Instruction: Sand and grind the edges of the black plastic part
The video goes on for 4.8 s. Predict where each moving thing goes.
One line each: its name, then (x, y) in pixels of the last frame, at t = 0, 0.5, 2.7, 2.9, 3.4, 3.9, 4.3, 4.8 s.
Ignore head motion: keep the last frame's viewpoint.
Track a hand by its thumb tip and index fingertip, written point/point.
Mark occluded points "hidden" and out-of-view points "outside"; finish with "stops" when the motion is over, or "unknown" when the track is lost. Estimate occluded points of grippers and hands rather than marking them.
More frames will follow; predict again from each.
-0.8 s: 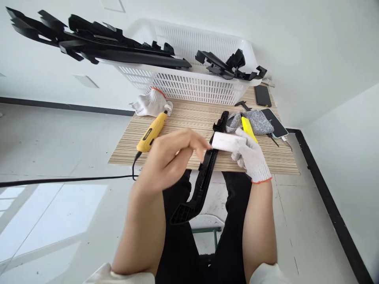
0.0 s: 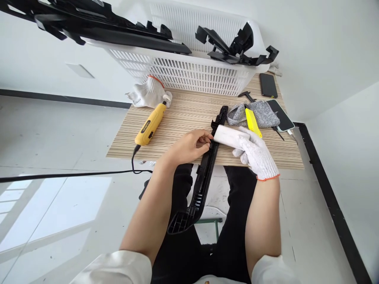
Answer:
white and grey sanding block: (230, 137) (231, 135) (231, 133) (230, 134) (231, 135) (227, 137) (228, 137) (223, 142)
left hand: (209, 146)/(212, 142) (214, 154)/(209, 147) unknown

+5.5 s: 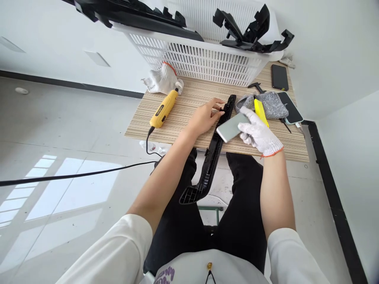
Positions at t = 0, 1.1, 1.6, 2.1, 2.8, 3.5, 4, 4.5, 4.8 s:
long black plastic part: (214, 151) (216, 151) (214, 152) (215, 152) (216, 151) (216, 151) (222, 153) stops
white and grey sanding block: (232, 127) (230, 128) (229, 134) (233, 134) (232, 126) (233, 130) (241, 108) (232, 109) (234, 107)
right hand: (236, 126)/(237, 110) (234, 126)/(232, 112) (234, 131)/(232, 116) (237, 127)/(240, 128) (234, 131)/(241, 126) (241, 120)/(238, 119) (247, 105)/(244, 108) (239, 107)/(240, 102) (241, 105)/(242, 102)

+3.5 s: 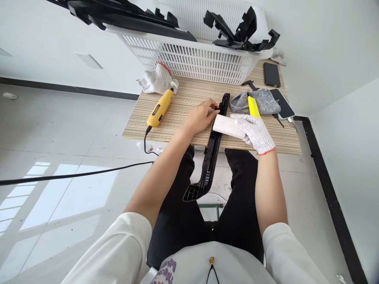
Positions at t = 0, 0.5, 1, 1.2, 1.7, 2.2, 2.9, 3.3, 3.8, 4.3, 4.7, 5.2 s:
long black plastic part: (213, 148) (219, 149) stops
white and grey sanding block: (229, 126) (236, 105) (227, 106) (229, 104) (235, 102) (234, 97) (234, 98) (232, 98) (230, 100) (229, 100) (229, 101) (227, 102)
right hand: (236, 116)/(233, 115) (241, 101)/(239, 104) (233, 104)/(234, 99) (236, 102)/(236, 99) (235, 105)/(236, 102) (241, 99)/(239, 99) (236, 105)/(238, 96) (234, 107)/(234, 99) (233, 110)/(232, 105) stops

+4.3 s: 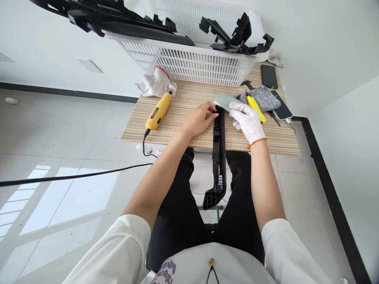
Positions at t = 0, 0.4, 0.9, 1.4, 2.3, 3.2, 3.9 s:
white and grey sanding block: (226, 102) (226, 103) (224, 104) (228, 103) (231, 101) (239, 97) (228, 107)
right hand: (231, 112)/(229, 106) (231, 112)/(230, 107) (232, 112)/(230, 108) (233, 111)/(233, 106) (233, 112)/(232, 107) (248, 97)/(244, 102) (234, 106)/(238, 104)

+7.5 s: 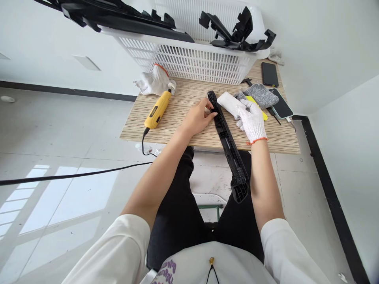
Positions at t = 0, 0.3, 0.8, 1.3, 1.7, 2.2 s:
long black plastic part: (229, 146) (227, 141) (227, 133) (225, 135) (221, 139) (220, 140)
white and grey sanding block: (231, 104) (228, 106) (223, 111) (225, 114) stops
left hand: (214, 114)/(212, 110) (209, 111)/(208, 102) (205, 107)/(204, 103) (202, 106)/(204, 101) (205, 106)/(206, 101) (207, 107)/(209, 101)
right hand: (236, 105)/(239, 100) (234, 107)/(237, 101) (231, 112)/(230, 106) (232, 112)/(232, 108) (234, 111)/(232, 109) (234, 109)/(230, 106)

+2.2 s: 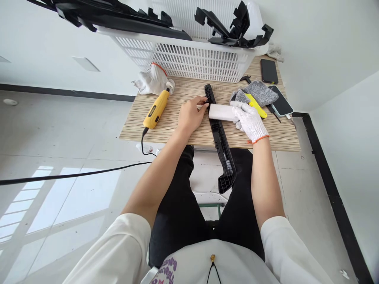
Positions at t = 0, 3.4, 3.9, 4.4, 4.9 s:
long black plastic part: (220, 138) (228, 139) stops
white and grey sanding block: (223, 113) hidden (216, 118) (223, 109) (224, 112)

